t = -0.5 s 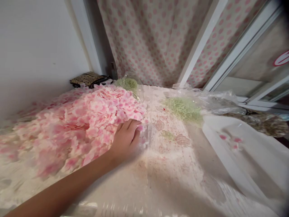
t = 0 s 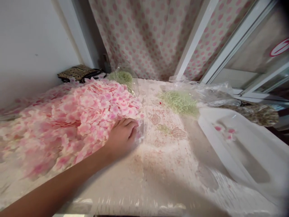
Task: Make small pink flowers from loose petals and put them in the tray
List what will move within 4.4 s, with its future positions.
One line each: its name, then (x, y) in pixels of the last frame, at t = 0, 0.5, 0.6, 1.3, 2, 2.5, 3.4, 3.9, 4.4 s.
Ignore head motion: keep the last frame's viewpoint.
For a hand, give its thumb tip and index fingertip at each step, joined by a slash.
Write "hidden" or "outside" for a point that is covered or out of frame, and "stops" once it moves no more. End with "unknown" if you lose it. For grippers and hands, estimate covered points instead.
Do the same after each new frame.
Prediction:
small pink fabric flower: (137, 129) (138, 131) (138, 129) (139, 130) (145, 136) (150, 147) (154, 147) stops
left hand: (135, 128)/(139, 128) (136, 130)/(141, 126) (136, 129)/(140, 127) (142, 131)/(144, 128) (148, 136)/(145, 137) (152, 145)/(150, 153) (149, 149)/(153, 150) (149, 144)/(154, 143) (151, 146)/(152, 138)

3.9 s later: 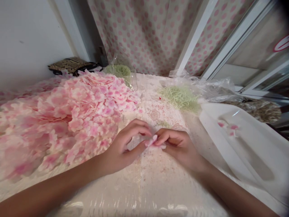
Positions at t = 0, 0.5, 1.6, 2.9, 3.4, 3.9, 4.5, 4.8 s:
small pink fabric flower: (155, 142) (153, 143) (156, 142) (151, 145) (152, 149) (155, 150) (159, 147) (161, 145)
left hand: (147, 141)/(153, 140) (149, 143)/(151, 134) (150, 142)/(152, 131) (152, 143)/(149, 128) (150, 152)/(156, 136) (164, 108)/(166, 109) (184, 102)/(179, 105) (160, 114)/(158, 118)
right hand: (156, 147)/(158, 148) (155, 147)/(157, 149) (154, 144)/(151, 130) (151, 147)/(148, 132) (155, 147)/(153, 148) (161, 150)/(156, 155) (158, 147)/(149, 149) (167, 146)/(159, 148)

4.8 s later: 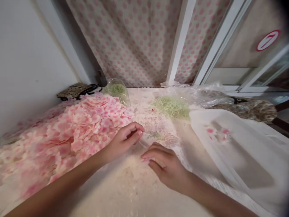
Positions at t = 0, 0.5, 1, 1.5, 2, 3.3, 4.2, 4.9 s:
small pink fabric flower: (145, 160) (146, 162) (149, 166) (148, 171) (151, 152) hidden hidden hidden
small pink fabric flower: hidden hidden hidden hidden hidden (134, 148) (134, 149) (140, 152)
thin green stem: hidden (131, 156) (135, 162) (137, 156) (140, 149) hidden hidden hidden
left hand: (143, 132)/(144, 135) (141, 156)/(140, 161) (141, 164)/(139, 171) (142, 171)/(138, 177) (139, 160)/(142, 162) (133, 150)/(130, 153) (135, 148)/(126, 157) (140, 153)/(137, 161)
right hand: (151, 160)/(142, 163) (147, 160)/(144, 165) (147, 166)/(145, 169) (147, 170)/(145, 172) (150, 153)/(154, 154) (151, 144)/(148, 147) (148, 149)/(145, 151) (144, 152)/(144, 155)

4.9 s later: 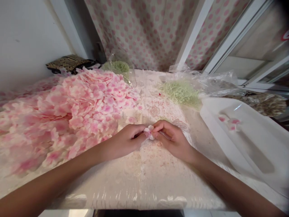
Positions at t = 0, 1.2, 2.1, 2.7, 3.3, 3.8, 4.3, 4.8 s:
small pink fabric flower: hidden hidden (131, 136) (144, 123) (137, 124) (137, 127) (135, 145) (136, 152)
small pink fabric flower: (149, 133) (154, 138) (157, 132) (159, 134) (160, 139) (158, 142) (158, 135) (155, 136)
thin green stem: hidden hidden (141, 119) (134, 115) (126, 120) (124, 122) hidden hidden
left hand: (150, 133)/(145, 142) (145, 134)/(150, 130) (138, 115)/(144, 115) (130, 108)/(136, 110) (125, 111)/(125, 115) (126, 112)/(126, 117) (145, 124)/(144, 132) (154, 133)/(147, 142)
right hand: (154, 133)/(154, 135) (157, 135)/(159, 135) (158, 133)/(156, 128) (157, 134)/(157, 133) (156, 142)/(159, 139) (156, 144)/(158, 142) (155, 138)/(155, 131) (155, 137)/(150, 130)

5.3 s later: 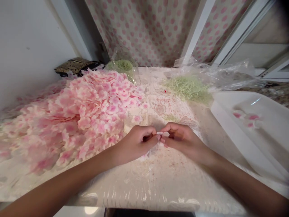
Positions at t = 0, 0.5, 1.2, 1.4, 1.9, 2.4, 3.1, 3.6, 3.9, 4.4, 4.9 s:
small pink fabric flower: (144, 156) (114, 143) hidden hidden hidden (149, 140) (149, 140) (150, 139) (158, 143) hidden hidden
small pink fabric flower: (163, 134) (168, 128) (171, 132) (169, 141) (172, 135) (164, 138) (162, 137) (167, 130) (171, 137) (168, 140) (167, 142)
loose pink petal: hidden (136, 121) (154, 125) (159, 129) (160, 132) (159, 137) (160, 135) hidden hidden hidden hidden
left hand: (160, 137)/(153, 145) (133, 122)/(133, 122) (154, 124)/(151, 131) (156, 128)/(151, 136) (153, 132)/(155, 136) (155, 130)/(156, 131) (160, 135)/(158, 142) (155, 127)/(152, 137) (161, 135)/(153, 143) (161, 138)/(154, 148) (163, 142)/(155, 151)
right hand: (159, 139)/(161, 138) (168, 126)/(168, 128) (170, 130)/(168, 131) (170, 137)/(167, 139) (171, 134)/(170, 134) (165, 137)/(164, 138) (166, 136)/(165, 136) (166, 129)/(165, 131) (168, 136)/(168, 137) (167, 138)/(166, 141) (165, 140)/(165, 140)

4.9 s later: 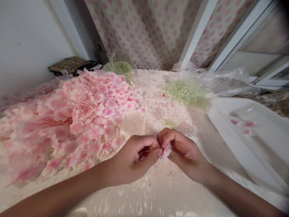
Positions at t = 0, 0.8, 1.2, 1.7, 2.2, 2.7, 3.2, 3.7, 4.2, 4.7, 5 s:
small pink fabric flower: hidden (151, 149) (144, 139) (149, 145) (155, 157) (154, 157) (165, 159) (163, 154) (158, 154) (145, 156) (146, 154)
small pink fabric flower: (166, 152) (169, 131) (153, 128) (159, 129) (168, 129) (165, 142) (168, 142) (166, 139) (165, 140) (164, 145) (163, 146)
thin green stem: (149, 151) (159, 138) hidden hidden hidden hidden hidden hidden hidden hidden hidden
left hand: (162, 152)/(153, 161) (152, 135)/(161, 134) (157, 142)/(155, 135) (161, 148)/(157, 148) (159, 143)/(163, 140) (155, 139)/(161, 138) (156, 139)/(162, 138) (155, 133)/(158, 133) (157, 135)/(156, 134) (156, 143)/(157, 139) (154, 142)/(155, 139)
right hand: (165, 150)/(165, 150) (168, 132)/(173, 135) (176, 129)/(169, 131) (161, 139)/(163, 141) (163, 137)/(165, 141) (165, 144)/(164, 144) (168, 140)/(163, 141) (167, 141)/(167, 142) (165, 145)/(167, 147) (162, 148)/(160, 146) (159, 148)/(157, 146)

